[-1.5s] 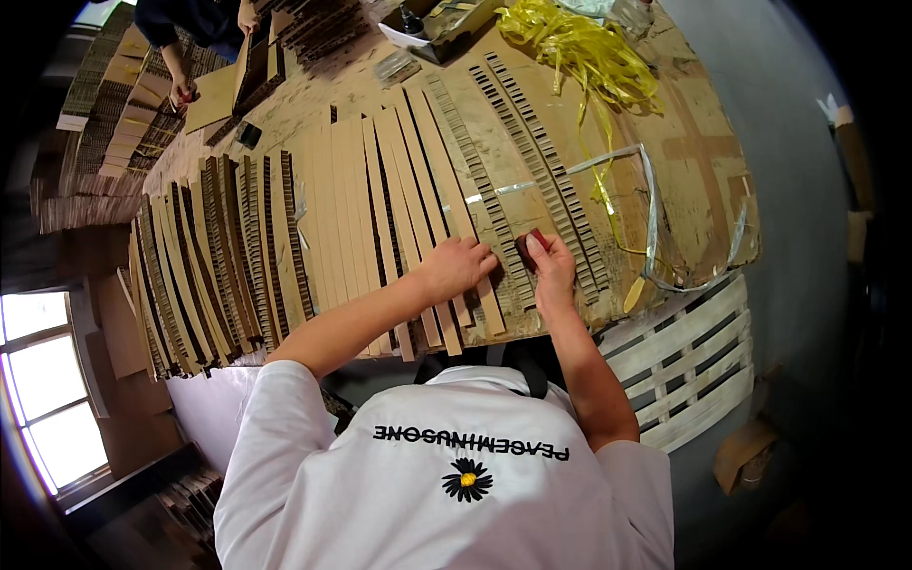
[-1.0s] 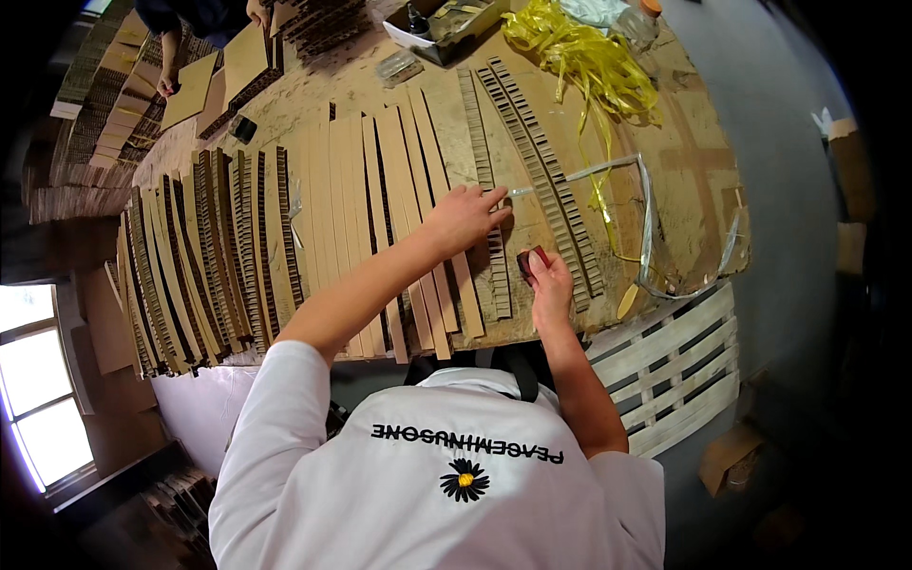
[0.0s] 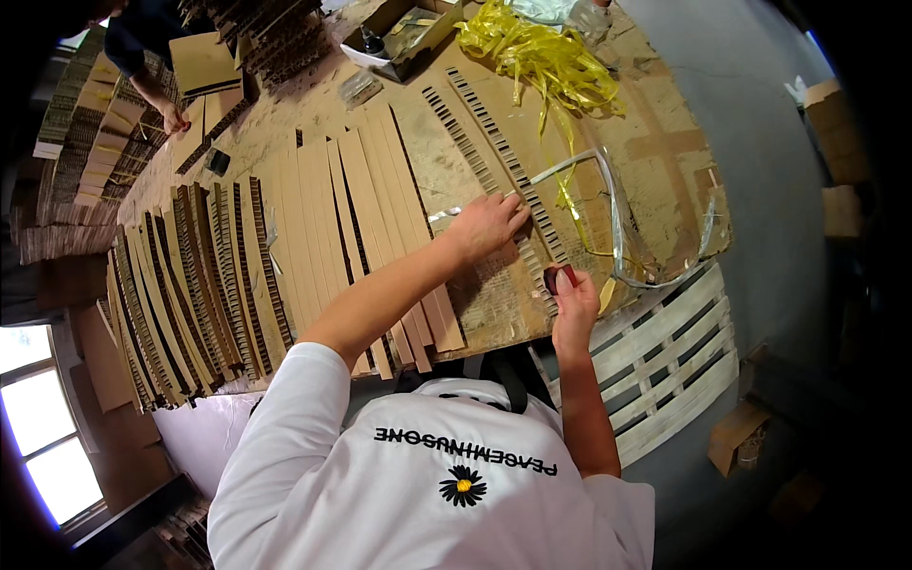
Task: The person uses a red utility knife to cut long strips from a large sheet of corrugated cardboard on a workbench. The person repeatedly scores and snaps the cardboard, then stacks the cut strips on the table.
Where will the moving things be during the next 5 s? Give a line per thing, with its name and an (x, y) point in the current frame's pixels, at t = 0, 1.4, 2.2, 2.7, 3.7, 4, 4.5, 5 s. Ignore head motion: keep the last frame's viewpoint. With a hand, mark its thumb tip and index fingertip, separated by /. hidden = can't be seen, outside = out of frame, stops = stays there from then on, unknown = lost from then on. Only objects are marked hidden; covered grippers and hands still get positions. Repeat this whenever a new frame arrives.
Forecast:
red hand tool with black tip: (559, 278) (552, 272) (522, 262) (530, 262) (482, 215) (485, 206) (473, 210) (431, 256)
honeycomb cardboard strip: (489, 192) (438, 211) (437, 218) (436, 218) (436, 218) (436, 218) (436, 218) hidden
honeycomb cardboard strip: (519, 172) (467, 199) (469, 194) (468, 204) (458, 208) (458, 208) (458, 208) hidden
honeycomb cardboard strip: (256, 264) (256, 264) (256, 264) (256, 264) (256, 264) (261, 273) (285, 285) (281, 280)
left hand: (510, 228)/(515, 217) (474, 234)/(481, 217) (452, 262)/(457, 252) (479, 234)/(483, 224) (354, 251)/(346, 234) (289, 288)/(274, 284) (290, 272)/(282, 259) (291, 273)/(277, 269)
right hand: (562, 274)/(560, 271) (558, 270)/(555, 267) (525, 255)/(523, 254) (535, 254)/(533, 254) (486, 199)/(483, 199) (486, 197)/(486, 196) (472, 201)/(474, 201) (425, 248)/(429, 247)

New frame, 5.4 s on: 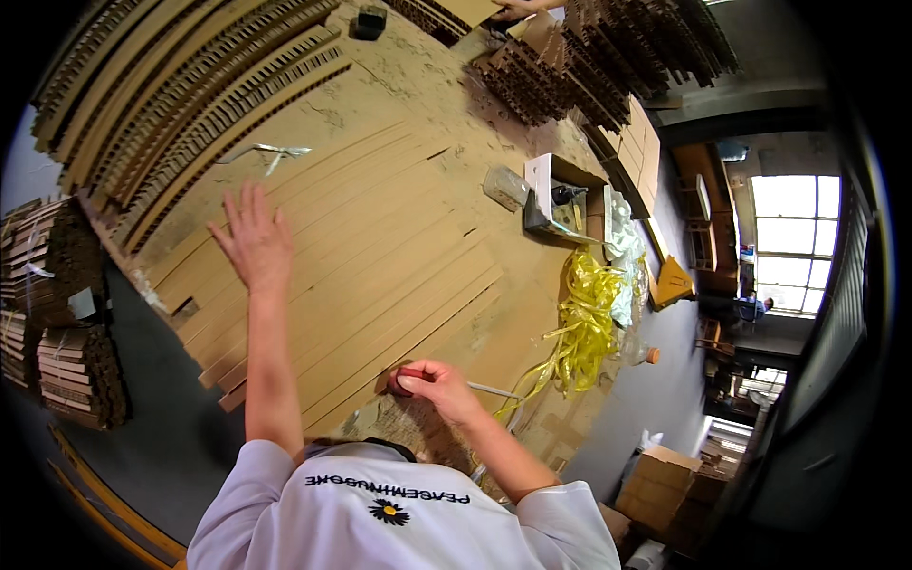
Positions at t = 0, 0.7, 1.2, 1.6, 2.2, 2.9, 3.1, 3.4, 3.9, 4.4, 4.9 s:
red hand tool with black tip: (406, 379) (316, 150) (309, 159) (306, 158) (302, 160) (302, 161) (310, 147) (359, 146) (321, 165) (295, 173) (281, 182)
honeycomb cardboard strip: (274, 191) (274, 191) (274, 191) (274, 191) (274, 191) (246, 213) (259, 205) (264, 197) (270, 212) (252, 216) (240, 219)
left hand: (276, 214)/(257, 187) (280, 223)/(258, 194) (288, 225)/(265, 197) (286, 229)/(262, 193) (284, 230)/(261, 192) (257, 220)/(244, 185) (253, 207)/(245, 191) (251, 205)/(246, 189) (248, 194)/(242, 169) (239, 220)/(241, 198) (218, 228)/(224, 209)
right hand: (404, 375)/(401, 372) (314, 158)/(314, 148) (307, 169)/(307, 156) (304, 167)/(304, 155) (298, 168)/(301, 156) (299, 168)/(298, 160) (312, 148)/(313, 138) (353, 156)/(353, 139) (322, 171)/(315, 162) (292, 181)/(298, 175) (280, 193)/(291, 181)

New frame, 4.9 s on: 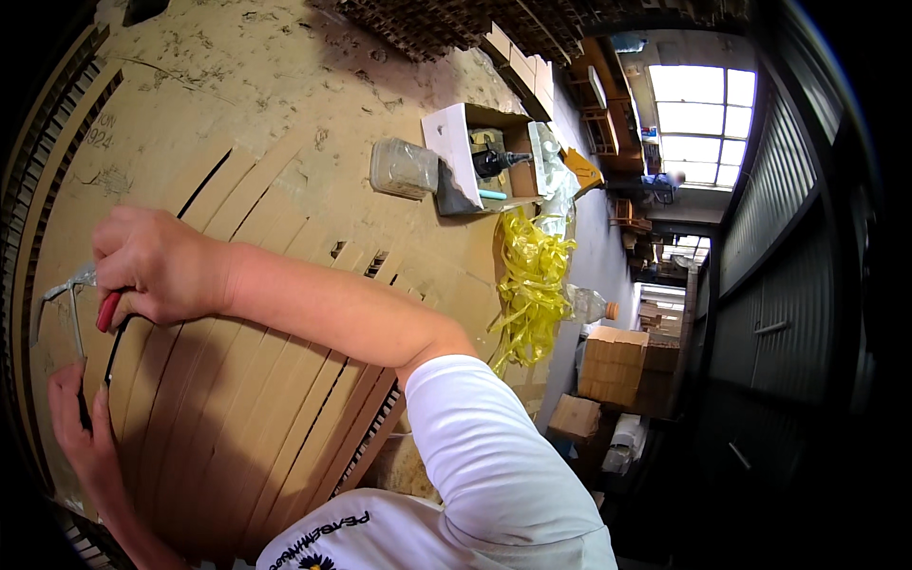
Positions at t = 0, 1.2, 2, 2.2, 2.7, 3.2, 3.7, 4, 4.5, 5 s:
red hand tool with black tip: (110, 308) (195, 153) (143, 317) (144, 313) (134, 311) (143, 312) (208, 313) (189, 308) (181, 310) (181, 313)
honeycomb cardboard strip: (104, 328) (127, 333) hidden hidden hidden hidden hidden hidden hidden hidden
honeycomb cardboard strip: (134, 339) (134, 339) (130, 347) (127, 336) (117, 328) (125, 342) (133, 349) (137, 349) (45, 325) hidden
left hand: (88, 395)/(78, 367) (105, 388)/(80, 366) (110, 394)/(107, 389) (110, 381)/(109, 383) (105, 371)/(103, 375) (115, 371)/(108, 376) (120, 372)/(110, 386) (126, 371)/(111, 358) (33, 383)/(20, 359) (158, 373)/(141, 369)
right hand: (118, 322)/(120, 300) (192, 181)/(193, 148) (146, 331)/(147, 321) (150, 332)/(156, 315) (141, 327)/(149, 311) (148, 326)/(153, 311) (210, 317)/(199, 313) (197, 304)/(180, 307) (187, 315)/(176, 307) (184, 315)/(173, 310)

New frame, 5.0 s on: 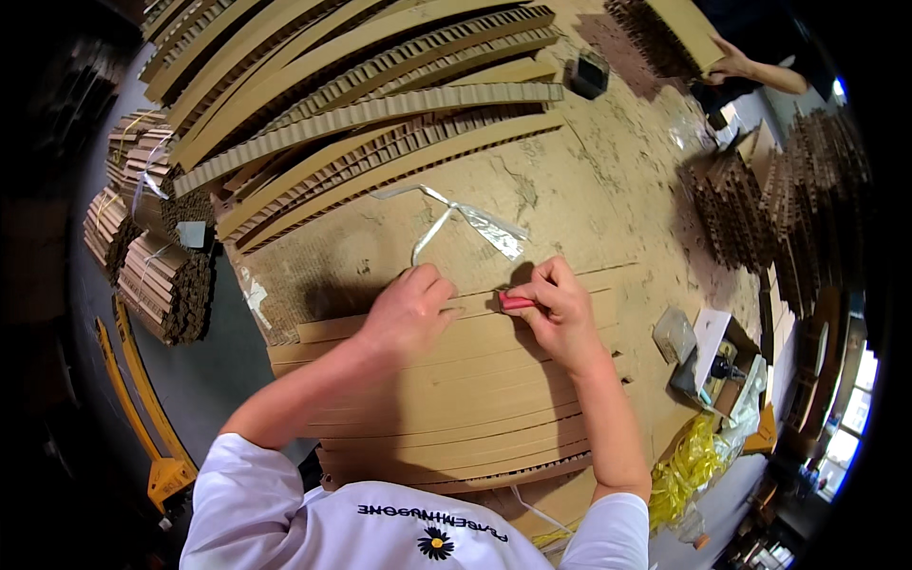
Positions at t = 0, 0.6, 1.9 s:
red hand tool with black tip: (514, 301) (585, 299) (527, 321)
honeycomb cardboard strip: (453, 306) (451, 302) (344, 93)
honeycomb cardboard strip: (456, 328) (456, 328) (435, 329)
left hand: (455, 311)/(449, 297) (452, 293)/(445, 293) (461, 326)/(454, 319)
right hand: (513, 303)/(514, 295) (570, 308)/(576, 298) (529, 326)/(526, 313)

